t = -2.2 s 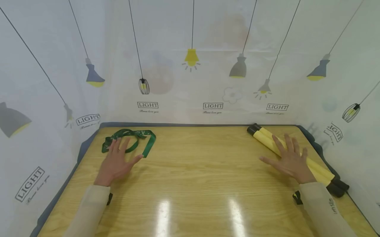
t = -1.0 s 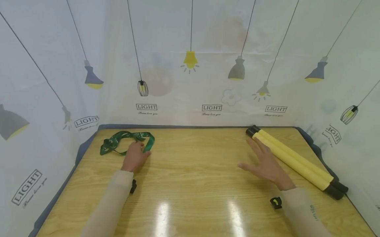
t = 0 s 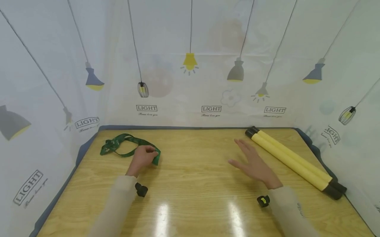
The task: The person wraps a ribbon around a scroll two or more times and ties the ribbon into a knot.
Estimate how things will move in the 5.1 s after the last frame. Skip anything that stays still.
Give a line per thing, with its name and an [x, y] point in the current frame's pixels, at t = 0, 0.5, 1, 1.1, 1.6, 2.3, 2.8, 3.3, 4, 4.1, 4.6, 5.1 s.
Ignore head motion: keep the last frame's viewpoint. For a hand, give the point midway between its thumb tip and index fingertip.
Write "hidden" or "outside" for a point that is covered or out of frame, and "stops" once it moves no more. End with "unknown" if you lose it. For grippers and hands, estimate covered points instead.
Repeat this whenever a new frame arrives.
green ribbon: [129, 138] [142, 144] [155, 147] [156, 147] [156, 149] [160, 155] [192, 172] [183, 170] [183, 167] [183, 167] [184, 168] [187, 171]
left hand: [160, 149] [181, 155] [195, 157] [197, 158] [194, 156] [196, 169] [185, 176] [168, 172] [155, 169] [154, 170] [146, 169] [148, 170]
right hand: [231, 148] [212, 151] [198, 161] [197, 163] [200, 165] [207, 170] [217, 164] [228, 161] [244, 160] [247, 159] [261, 163] [266, 167]

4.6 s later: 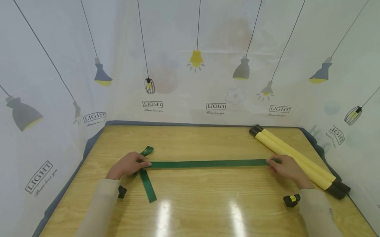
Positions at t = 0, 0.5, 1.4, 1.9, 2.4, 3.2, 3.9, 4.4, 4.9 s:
green ribbon: [189, 164] [191, 167] [190, 167] [190, 167] [189, 167] [190, 167] [189, 167] [183, 167] [181, 167]
yellow scroll with black ends: [295, 159] [295, 159] [295, 159] [294, 156] [293, 154] [266, 154] [222, 164] [204, 171] [202, 173]
right hand: [264, 161] [269, 166] [278, 145] [278, 147] [279, 150] [256, 149] [215, 158] [197, 166] [195, 168]

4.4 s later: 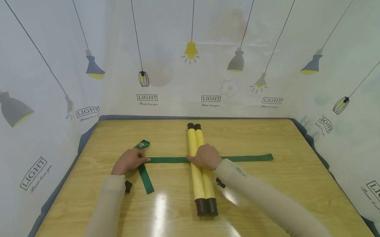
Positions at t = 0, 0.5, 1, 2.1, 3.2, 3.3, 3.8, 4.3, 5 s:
left hand: [149, 158] [149, 158] [149, 158] [148, 158] [141, 163] [138, 163] [121, 161] [101, 154] [118, 151]
right hand: [194, 159] [192, 161] [199, 156] [225, 157] [250, 144] [255, 143] [274, 138] [283, 141] [279, 140]

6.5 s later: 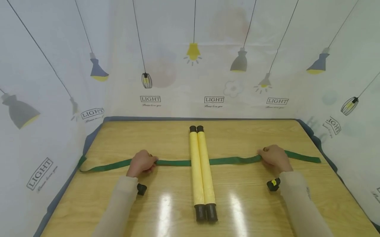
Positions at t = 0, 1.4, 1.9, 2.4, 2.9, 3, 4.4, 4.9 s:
green ribbon: [185, 163] [213, 161] [203, 142] stops
left hand: [159, 160] [190, 132] [200, 135] [201, 140] [201, 142] [200, 142] [196, 146] [182, 144]
right hand: [259, 153] [217, 136] [205, 141] [203, 146] [201, 144] [201, 144] [210, 146] [223, 138]

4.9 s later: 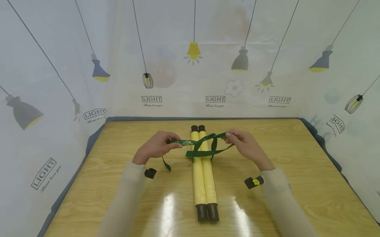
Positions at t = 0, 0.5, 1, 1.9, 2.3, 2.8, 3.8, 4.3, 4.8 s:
green ribbon: [204, 140] [205, 141] [201, 151] [200, 157] stops
left hand: [183, 144] [170, 140] [153, 145] [141, 155] [141, 159] [132, 156] [147, 151] [177, 157] [180, 160]
right hand: [224, 137] [238, 137] [249, 143] [256, 153] [258, 155] [270, 149] [289, 141] [279, 147] [279, 147]

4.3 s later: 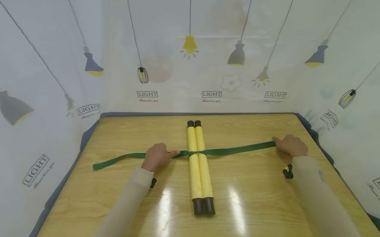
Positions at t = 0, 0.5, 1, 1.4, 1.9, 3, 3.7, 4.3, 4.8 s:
left hand: [173, 153] [177, 156] [177, 154] [182, 151] [187, 146] [192, 145] [190, 144] [192, 143] [190, 140]
right hand: [274, 142] [274, 142] [272, 141] [259, 130] [239, 124] [196, 130] [195, 131] [191, 143] [191, 144]

